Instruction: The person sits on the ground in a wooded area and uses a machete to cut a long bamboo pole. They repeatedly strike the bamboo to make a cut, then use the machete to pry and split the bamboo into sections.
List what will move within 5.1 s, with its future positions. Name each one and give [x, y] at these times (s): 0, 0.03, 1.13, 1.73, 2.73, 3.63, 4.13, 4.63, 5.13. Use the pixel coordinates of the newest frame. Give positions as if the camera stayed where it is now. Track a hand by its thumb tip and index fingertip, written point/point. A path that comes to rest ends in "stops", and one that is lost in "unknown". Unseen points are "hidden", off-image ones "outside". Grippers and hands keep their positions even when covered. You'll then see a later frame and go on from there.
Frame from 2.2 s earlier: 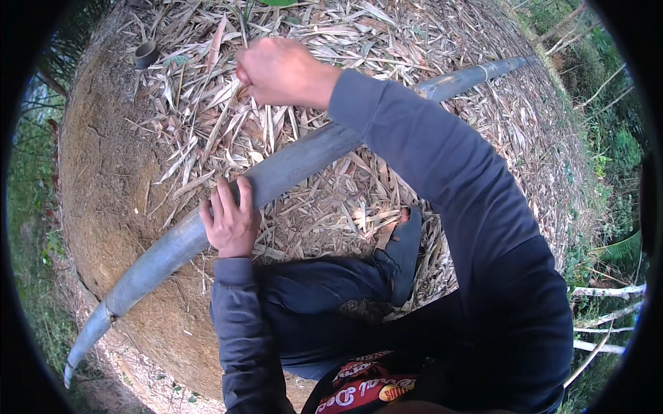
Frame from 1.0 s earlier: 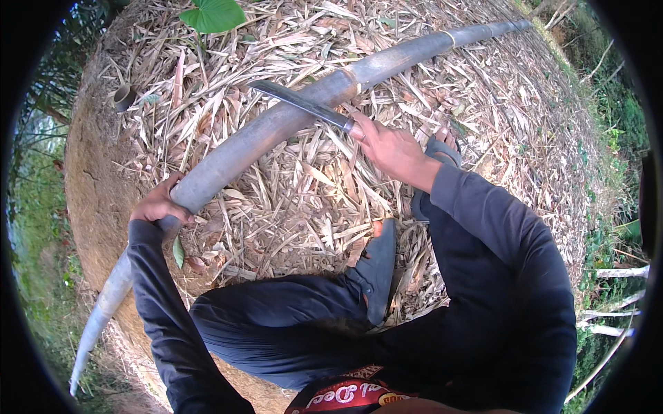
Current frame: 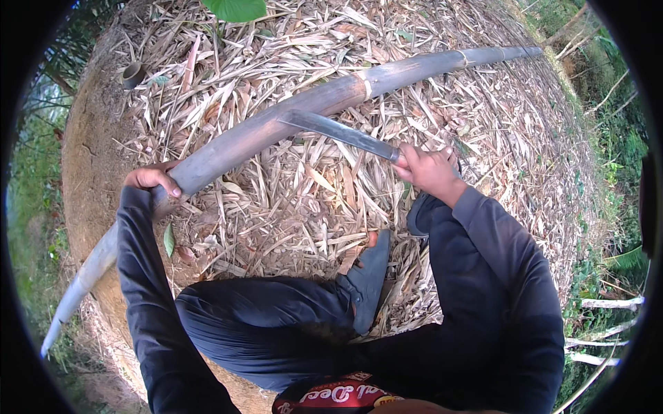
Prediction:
machete with wooden handle: [354, 138] [360, 125] [375, 151] [367, 118] [373, 143] [368, 122] [376, 113] [407, 112] [367, 143]
long grey bamboo pole: [280, 121] [279, 122] [299, 119] [242, 159] [278, 145] [286, 130] [286, 130] [287, 130] [289, 137]
left hand: [174, 194]/[194, 171] [173, 193]/[194, 172] [183, 206]/[191, 167] [200, 212]/[203, 170] [194, 221]/[191, 180] [183, 215]/[195, 173] [185, 217]/[196, 174] [186, 220]/[195, 175] [193, 222]/[193, 180]
right hand: [395, 163]/[406, 150] [397, 157]/[410, 146] [410, 175]/[423, 158] [409, 143]/[419, 143] [412, 159]/[431, 157] [403, 148]/[422, 153] [400, 149]/[422, 154] [414, 149]/[432, 152] [403, 168]/[420, 163]

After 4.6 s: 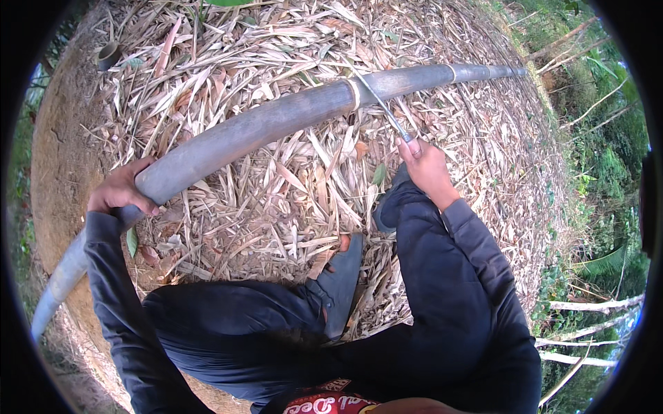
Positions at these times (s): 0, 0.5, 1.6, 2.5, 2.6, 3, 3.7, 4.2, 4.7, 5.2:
machete with wooden handle: [388, 114] [344, 144] [319, 137] [360, 120] [373, 117] [380, 157] [437, 133] [501, 169] [515, 141] [502, 129]
long grey bamboo pole: [261, 125] [263, 132] [261, 148] [276, 157] [277, 161] [282, 176] [271, 148] [264, 151] stops
left hand: [150, 220]/[160, 169] [156, 221]/[158, 175] [163, 226]/[151, 185] [173, 236]/[154, 200] [176, 243]/[155, 209] [177, 261]/[162, 226] [162, 249]/[161, 204] [161, 254]/[163, 208] stops
right hand: [393, 153]/[410, 157] [380, 172]/[398, 168] [357, 165]/[378, 155] [394, 179]/[403, 164] [399, 176]/[405, 167] [383, 202]/[384, 202] [423, 168]/[409, 171] [449, 162]/[430, 164] [473, 157]/[451, 162] [467, 150]/[442, 157]

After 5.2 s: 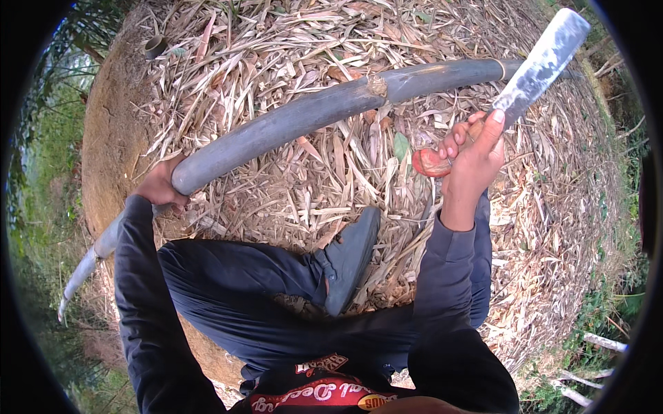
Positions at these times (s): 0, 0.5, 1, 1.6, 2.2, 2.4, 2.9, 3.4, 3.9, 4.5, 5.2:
machete with wooden handle: [523, 88] [520, 102] [392, 98] [396, 107] [427, 83] [447, 94] [371, 109] [397, 80] [456, 78] [377, 101] [391, 80]
right hand: [483, 112]/[457, 122] [461, 115]/[441, 130] [411, 126]/[408, 146] [393, 144]/[391, 162] [432, 121]/[424, 144] [450, 122]/[433, 139] [397, 139]/[397, 163] [405, 126]/[403, 149] [435, 125]/[422, 146] [400, 134]/[406, 151] [400, 130]/[413, 133]

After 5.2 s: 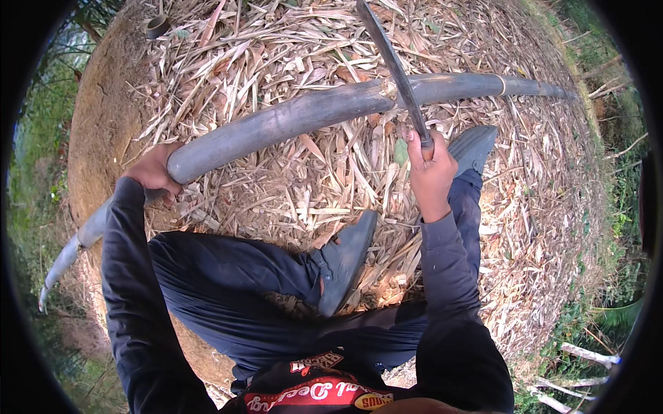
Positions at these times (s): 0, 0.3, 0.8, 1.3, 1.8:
machete with wooden handle: [403, 87] [321, 127] [358, 122] [449, 113] [448, 104]
long grey bamboo pole: [287, 119] [289, 117] [299, 135] [299, 127] [284, 120]
left hand: [178, 193]/[190, 160] [179, 191]/[192, 158] [192, 198]/[191, 159] [190, 197]/[188, 158] [172, 198]/[181, 158]
right hand: [407, 137]/[418, 141] [347, 172]/[360, 159] [361, 167]/[374, 169] [455, 142]/[437, 154] [445, 131]/[435, 144]

